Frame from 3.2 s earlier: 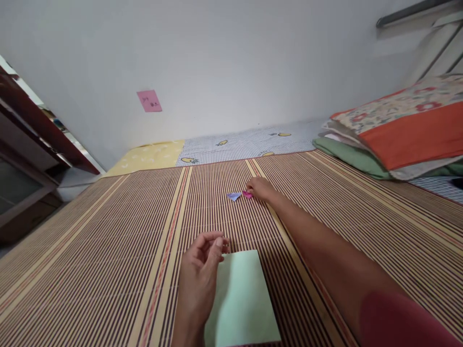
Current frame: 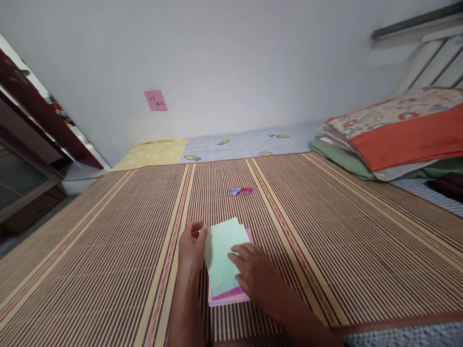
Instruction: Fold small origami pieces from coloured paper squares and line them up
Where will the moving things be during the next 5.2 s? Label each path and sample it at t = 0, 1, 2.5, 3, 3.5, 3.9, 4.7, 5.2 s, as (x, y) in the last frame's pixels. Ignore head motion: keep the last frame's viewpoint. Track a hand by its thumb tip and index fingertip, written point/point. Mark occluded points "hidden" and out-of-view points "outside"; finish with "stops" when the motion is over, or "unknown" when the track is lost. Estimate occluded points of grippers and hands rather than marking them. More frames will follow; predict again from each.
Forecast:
light green paper square: (226, 254) (228, 217) (236, 216) (228, 215) (226, 208) (240, 215) (229, 220) (224, 210)
left hand: (208, 225)/(204, 224) (208, 218)/(206, 219) (234, 219)/(235, 230) (227, 216)/(225, 221) (234, 216)/(233, 216) (240, 221)/(241, 223) (229, 217)/(227, 217) (226, 217)/(230, 213)
right hand: (237, 272)/(227, 258) (246, 209)/(246, 217) (251, 208)/(254, 209) (255, 230)/(240, 222) (246, 214)/(254, 220) (249, 216)/(248, 213) (260, 216)/(245, 209) (246, 216)/(244, 222)

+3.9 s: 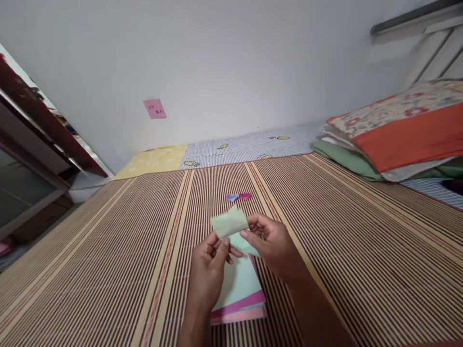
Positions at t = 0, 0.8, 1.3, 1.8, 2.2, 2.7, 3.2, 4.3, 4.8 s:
light green paper square: (233, 227) (222, 233) (216, 223) (225, 229) (243, 248) (243, 250) (231, 237) (230, 235) (238, 240)
left hand: (231, 236)/(234, 237) (220, 231)/(219, 230) (216, 232)/(221, 227) (227, 234)/(233, 233) (242, 248)/(249, 256) (238, 247)/(240, 256) (233, 235)/(232, 219) (225, 235)/(218, 222) (229, 237)/(228, 229)
right hand: (241, 230)/(241, 226) (252, 231)/(236, 224) (237, 231)/(235, 237) (245, 226)/(246, 222) (244, 233)/(244, 237) (245, 248)/(243, 253) (242, 235)/(237, 239) (243, 224)/(244, 234) (244, 225)/(245, 236)

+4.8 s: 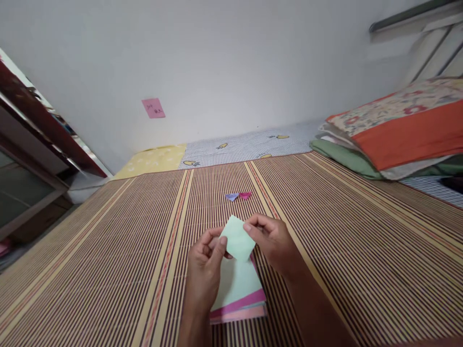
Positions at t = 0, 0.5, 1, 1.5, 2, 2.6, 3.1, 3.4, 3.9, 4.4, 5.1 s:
light green paper square: (237, 238) (230, 237) (229, 240) (224, 240) (229, 245) (239, 246) (235, 248) (235, 249) (237, 251) (237, 252) (239, 254)
left hand: (228, 236)/(227, 228) (224, 245)/(224, 226) (224, 248)/(225, 229) (223, 234)/(218, 233) (227, 234)/(224, 238) (233, 242)/(225, 240) (231, 240)/(224, 233) (230, 239)/(225, 235) (231, 239)/(224, 235) (230, 239)/(223, 234) (233, 242)/(223, 235)
right hand: (243, 224)/(245, 235) (245, 225)/(237, 219) (242, 232)/(239, 236) (235, 230)/(241, 239) (237, 231)/(240, 233) (239, 229)/(241, 235) (236, 232)/(238, 228) (236, 232)/(232, 228) (234, 234)/(229, 230) (234, 234)/(230, 230) (235, 236)/(237, 240)

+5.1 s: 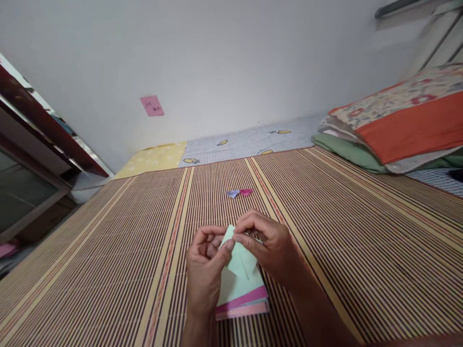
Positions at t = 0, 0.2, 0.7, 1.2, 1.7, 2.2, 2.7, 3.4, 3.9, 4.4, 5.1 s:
light green paper square: (239, 253) (238, 253) (235, 252) (233, 261) (232, 266) (233, 264) (237, 263) (237, 263) (232, 254) stops
left hand: (233, 240)/(223, 233) (233, 239)/(225, 231) (231, 240)/(223, 230) (222, 239)/(223, 239) (228, 244)/(224, 248) (226, 241)/(227, 246) (238, 246)/(235, 248) (238, 246)/(240, 251) (225, 239)/(225, 245) (228, 239)/(228, 245) (239, 244)/(234, 249)
right hand: (235, 234)/(237, 238) (236, 234)/(234, 231) (234, 235)/(233, 229) (230, 243)/(227, 231) (229, 248)/(228, 248) (233, 241)/(237, 247) (236, 241)/(240, 246) (234, 243)/(237, 245) (229, 250)/(239, 254) (237, 235)/(242, 249) (237, 226)/(239, 235)

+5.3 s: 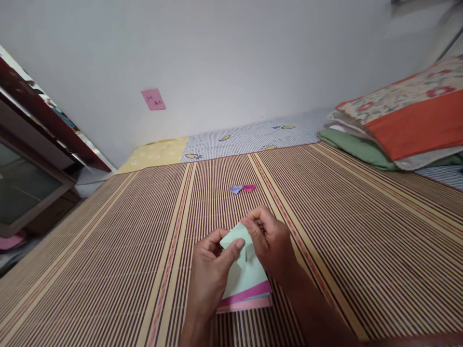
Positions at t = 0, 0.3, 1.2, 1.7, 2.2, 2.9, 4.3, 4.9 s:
light green paper square: (238, 243) (242, 242) (234, 243) (219, 220) (227, 232) (221, 232) (224, 226) (226, 227)
left hand: (243, 239)/(238, 248) (238, 237)/(240, 250) (232, 234)/(229, 240) (216, 225)/(207, 229) (227, 235)/(223, 235) (223, 235)/(220, 241) (220, 226)/(214, 228) (222, 226)/(217, 230)
right hand: (247, 219)/(249, 228) (249, 217)/(251, 227) (234, 235)/(247, 242) (239, 224)/(236, 215) (237, 232)/(238, 239) (235, 232)/(234, 232) (235, 227)/(241, 235) (236, 226)/(244, 231)

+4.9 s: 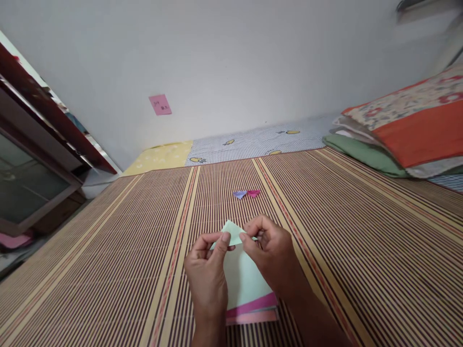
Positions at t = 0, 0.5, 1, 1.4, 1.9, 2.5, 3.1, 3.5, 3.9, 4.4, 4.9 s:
light green paper square: (232, 234) (231, 234) (224, 234) (226, 236) (237, 243) (243, 237) (242, 237) (246, 239) (240, 235) (240, 243) (237, 239)
left hand: (228, 234)/(223, 237) (232, 235)/(222, 240) (223, 234)/(212, 237) (224, 236)/(213, 240) (242, 238)/(224, 236) (243, 236)/(244, 250) (246, 240)/(255, 258) (233, 235)/(238, 241) (238, 236)/(236, 248) (235, 237)/(232, 245) (233, 237)/(229, 241)
right hand: (243, 234)/(251, 239) (242, 234)/(247, 235) (239, 235)/(237, 248) (233, 242)/(237, 252) (241, 231)/(241, 242) (247, 225)/(250, 237) (247, 224)/(248, 238) (249, 225)/(251, 236) (239, 239)/(247, 246) (252, 224)/(254, 239) (241, 238)/(245, 244)

